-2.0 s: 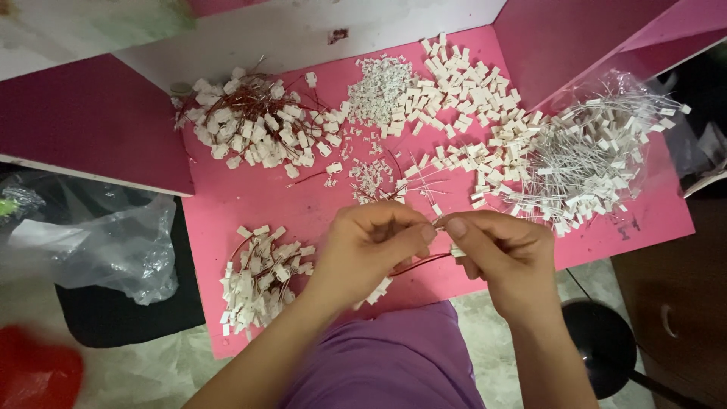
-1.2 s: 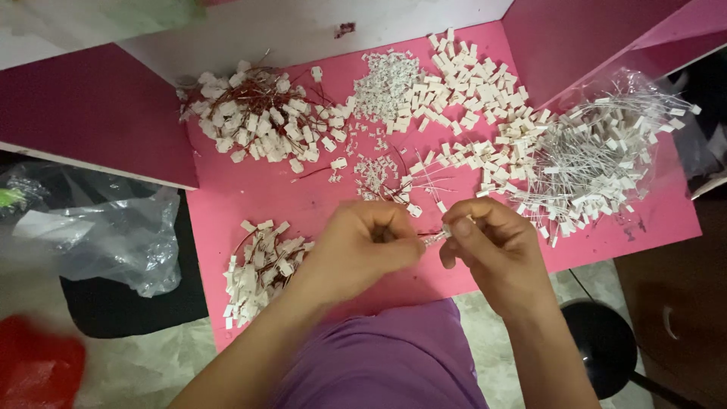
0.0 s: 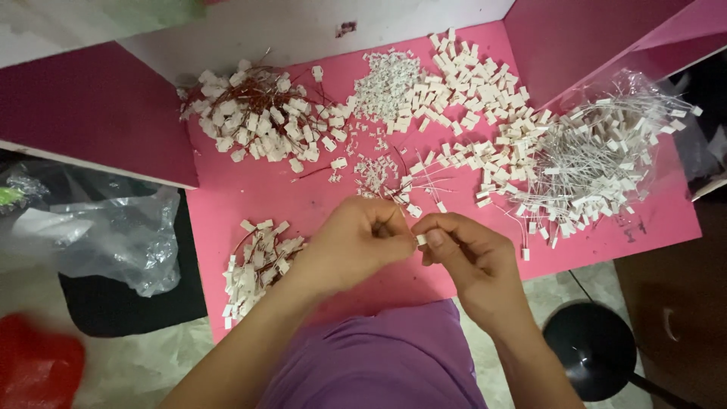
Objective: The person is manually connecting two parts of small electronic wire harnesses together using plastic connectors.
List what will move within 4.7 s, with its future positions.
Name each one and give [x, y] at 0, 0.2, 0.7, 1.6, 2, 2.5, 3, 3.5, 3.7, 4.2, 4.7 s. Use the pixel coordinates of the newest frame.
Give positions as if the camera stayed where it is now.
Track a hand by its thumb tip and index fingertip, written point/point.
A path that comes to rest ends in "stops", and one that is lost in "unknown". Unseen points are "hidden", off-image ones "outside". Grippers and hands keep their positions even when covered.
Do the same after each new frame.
red wire harness with white connectors: [416, 241] [416, 236] [408, 240] [403, 265] [388, 259] [383, 274] [387, 248] [397, 262] [367, 269] [254, 240] hidden
white wire pair with connector: [413, 241] [412, 236] [387, 245] [382, 275] [371, 263] [366, 289] [376, 249] [395, 262] [358, 268] [252, 244] hidden
red wire pair with white connector: [413, 209] [413, 209] [413, 209] [413, 209] [413, 209] [413, 209] [413, 209] [413, 209] [413, 209] [413, 209] [406, 227]
left hand: [408, 244]/[400, 253] [404, 241]/[401, 252] [406, 240]/[395, 246] [356, 197]/[353, 195] [370, 203]/[368, 195] [392, 255]/[397, 239] [398, 257]/[401, 236] [394, 270]/[397, 258] [364, 280]/[370, 265] [266, 234]/[260, 226] [398, 221]/[410, 219]
right hand: [432, 233]/[419, 228] [438, 228]/[423, 223] [426, 234]/[414, 226] [431, 247]/[420, 251] [406, 238]/[400, 242] [407, 245]/[400, 252] [420, 238]/[418, 242] [410, 251]/[408, 257] [391, 261]/[388, 267] [410, 205]/[419, 198] [424, 230]/[409, 236]

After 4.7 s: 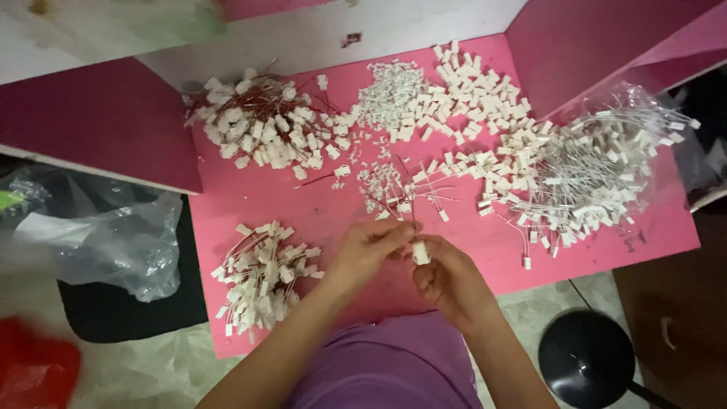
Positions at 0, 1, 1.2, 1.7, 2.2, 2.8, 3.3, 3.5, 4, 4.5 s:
red wire pair with white connector: [417, 237] [423, 230] [421, 237] [414, 247] [363, 256] [369, 250] [397, 235] [394, 237] stops
white plastic connector housing: hidden hidden hidden hidden hidden [451, 153] [415, 221] [407, 231] [410, 237] [402, 236]
left hand: [409, 232]/[420, 230] [419, 237]/[424, 228] [420, 239]/[425, 233] [418, 257]/[420, 260] [370, 244]/[375, 245] [381, 235]/[379, 242] [392, 241]/[387, 248] [389, 247]/[383, 255] [389, 249]/[395, 254] [387, 242]/[387, 243]
right hand: [434, 241]/[419, 247] [448, 228]/[437, 218] [449, 241]/[438, 227] [432, 243]/[423, 236] [446, 184]/[446, 183] [431, 155]/[439, 154] [432, 213]/[412, 210] [418, 226]/[404, 218] [428, 230]/[410, 216] [413, 228]/[398, 216]

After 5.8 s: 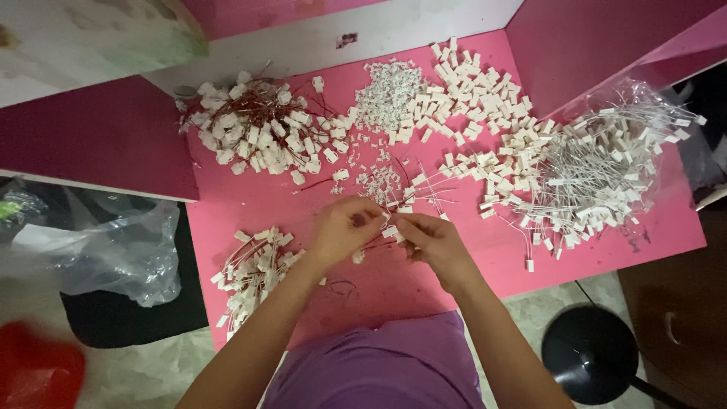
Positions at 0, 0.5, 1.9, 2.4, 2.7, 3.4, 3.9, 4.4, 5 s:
red wire pair with white connector: [373, 244] [386, 247] [393, 236] [393, 237] [392, 236] [391, 239] [394, 237] [391, 238] [402, 242]
white plastic connector housing: [398, 235] [403, 242] [404, 231] [407, 231] [405, 232] [404, 233] [406, 233] [402, 232] [418, 240]
left hand: [380, 219]/[379, 212] [387, 235]/[395, 220] [396, 243]/[397, 224] [399, 243]/[400, 223] [397, 244]/[400, 225] [394, 244]/[401, 219] [392, 243]/[399, 219] [395, 244]/[401, 219] [389, 235]/[393, 222]
right hand: [401, 224]/[392, 225] [405, 234]/[395, 234] [419, 219]/[415, 221] [424, 222]/[418, 222] [426, 222]/[420, 221] [421, 223]/[417, 223] [421, 223]/[418, 223] [420, 222]/[418, 222] [429, 237]/[422, 235]

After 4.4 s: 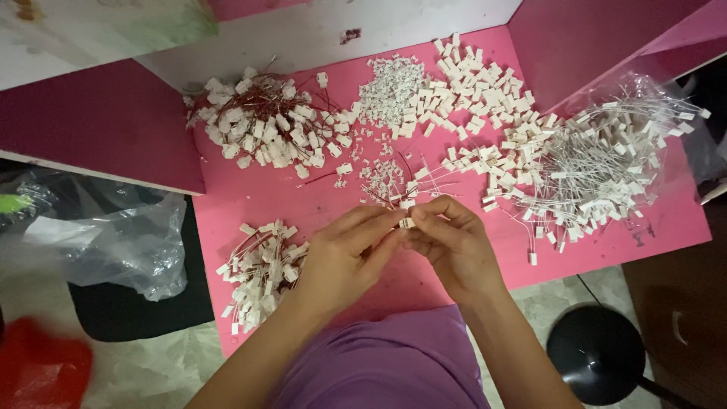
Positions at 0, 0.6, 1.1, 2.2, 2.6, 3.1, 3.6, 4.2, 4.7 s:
red wire pair with white connector: [394, 228] [405, 235] [416, 260] [401, 276] [392, 311] [424, 255] [423, 259] [422, 246] [416, 242]
white plastic connector housing: [406, 223] [421, 233] [435, 248] [418, 261] [400, 294] [447, 243] [446, 248] [440, 238] [425, 236]
white wire pair with connector: hidden hidden [410, 200] [410, 221] [385, 230] [382, 251] [410, 248] [422, 242] [416, 241]
left hand: [399, 234]/[404, 209] [392, 228]/[396, 215] [411, 221]/[396, 220] [402, 229]/[407, 226] [389, 190]/[397, 190] [405, 217]/[414, 223] [417, 238]/[427, 242] [406, 251]/[412, 260] [413, 249]/[409, 256]
right hand: [423, 213]/[421, 214] [432, 230]/[425, 228] [432, 229]/[430, 248] [414, 240]/[406, 251] [390, 280]/[392, 288] [444, 220]/[435, 205] [444, 224]/[435, 222] [444, 218]/[436, 213] [432, 220]/[433, 218]

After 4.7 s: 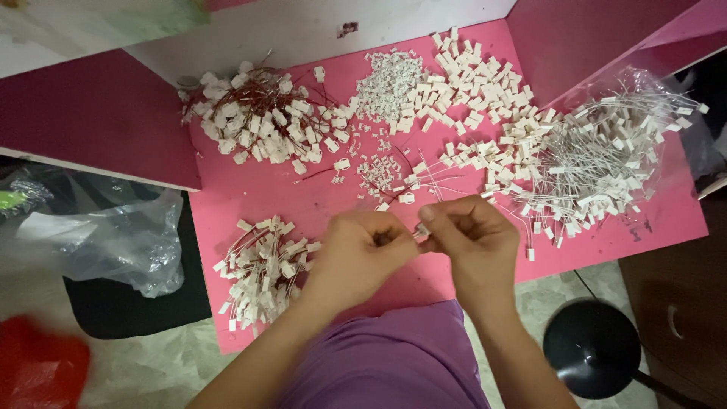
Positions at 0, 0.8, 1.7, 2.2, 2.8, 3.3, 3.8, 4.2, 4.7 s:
red wire pair with white connector: [413, 236] [392, 245] [392, 237] [384, 232] [404, 228] [375, 238] [268, 251] hidden hidden
white plastic connector housing: [423, 229] [419, 230] [409, 233] [406, 225] [413, 225] [385, 238] hidden hidden hidden
white wire pair with connector: [413, 235] [390, 246] [378, 243] [379, 232] [401, 230] [373, 238] [266, 255] hidden hidden
red wire pair with white connector: hidden hidden [376, 224] [376, 224] [376, 224] [376, 224] [376, 226] [380, 239] [374, 240]
left hand: [411, 243]/[406, 250] [392, 233]/[398, 246] [379, 202]/[383, 198] [397, 232]/[402, 215] [404, 237]/[401, 221] [369, 244]/[372, 231] [283, 243]/[278, 231] [373, 239]/[380, 238] [370, 217]/[377, 219]
right hand: [430, 214]/[431, 212] [431, 211]/[429, 223] [412, 225]/[407, 224] [414, 218]/[411, 216] [427, 210]/[423, 215] [407, 234]/[403, 230] [391, 231]/[384, 215] [387, 246]/[379, 248] [384, 247]/[365, 261]

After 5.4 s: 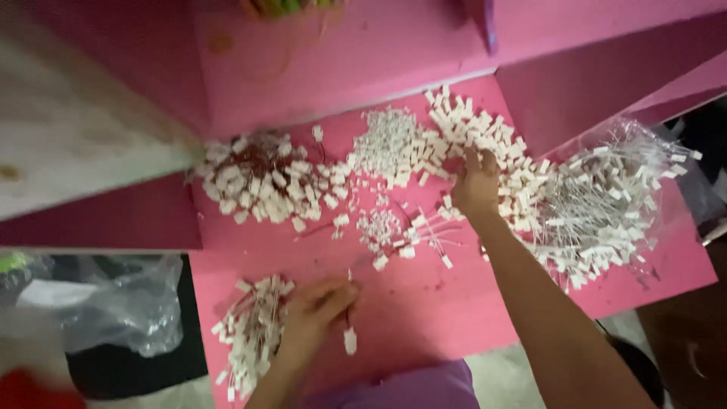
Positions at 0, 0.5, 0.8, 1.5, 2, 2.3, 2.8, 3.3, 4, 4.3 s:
red wire pair with white connector: [349, 316] [355, 304] [354, 302] [384, 298] [381, 330] [369, 317] [377, 325] [390, 334] [388, 334] [383, 332]
handful of white connector housings: [473, 157] [448, 141] [440, 155] [424, 294] [429, 318] [414, 316] [415, 319] [432, 331] [429, 330] [419, 334]
left hand: [351, 290]/[357, 296] [356, 284]/[366, 285] [355, 281]/[363, 283] [387, 298]/[391, 292] [391, 318]/[398, 316] [367, 315]/[373, 321] [370, 330]/[370, 337] [383, 352]/[376, 353] [383, 350]/[371, 352] [377, 342]/[369, 347]
right hand: [464, 168]/[466, 147] [424, 156]/[434, 141] [425, 158]/[436, 157] [405, 273]/[398, 285] [408, 295]/[396, 292] [411, 305]/[388, 275] [416, 318]/[402, 294] [424, 298]/[406, 308] [422, 292]/[407, 309] [410, 299]/[397, 319]

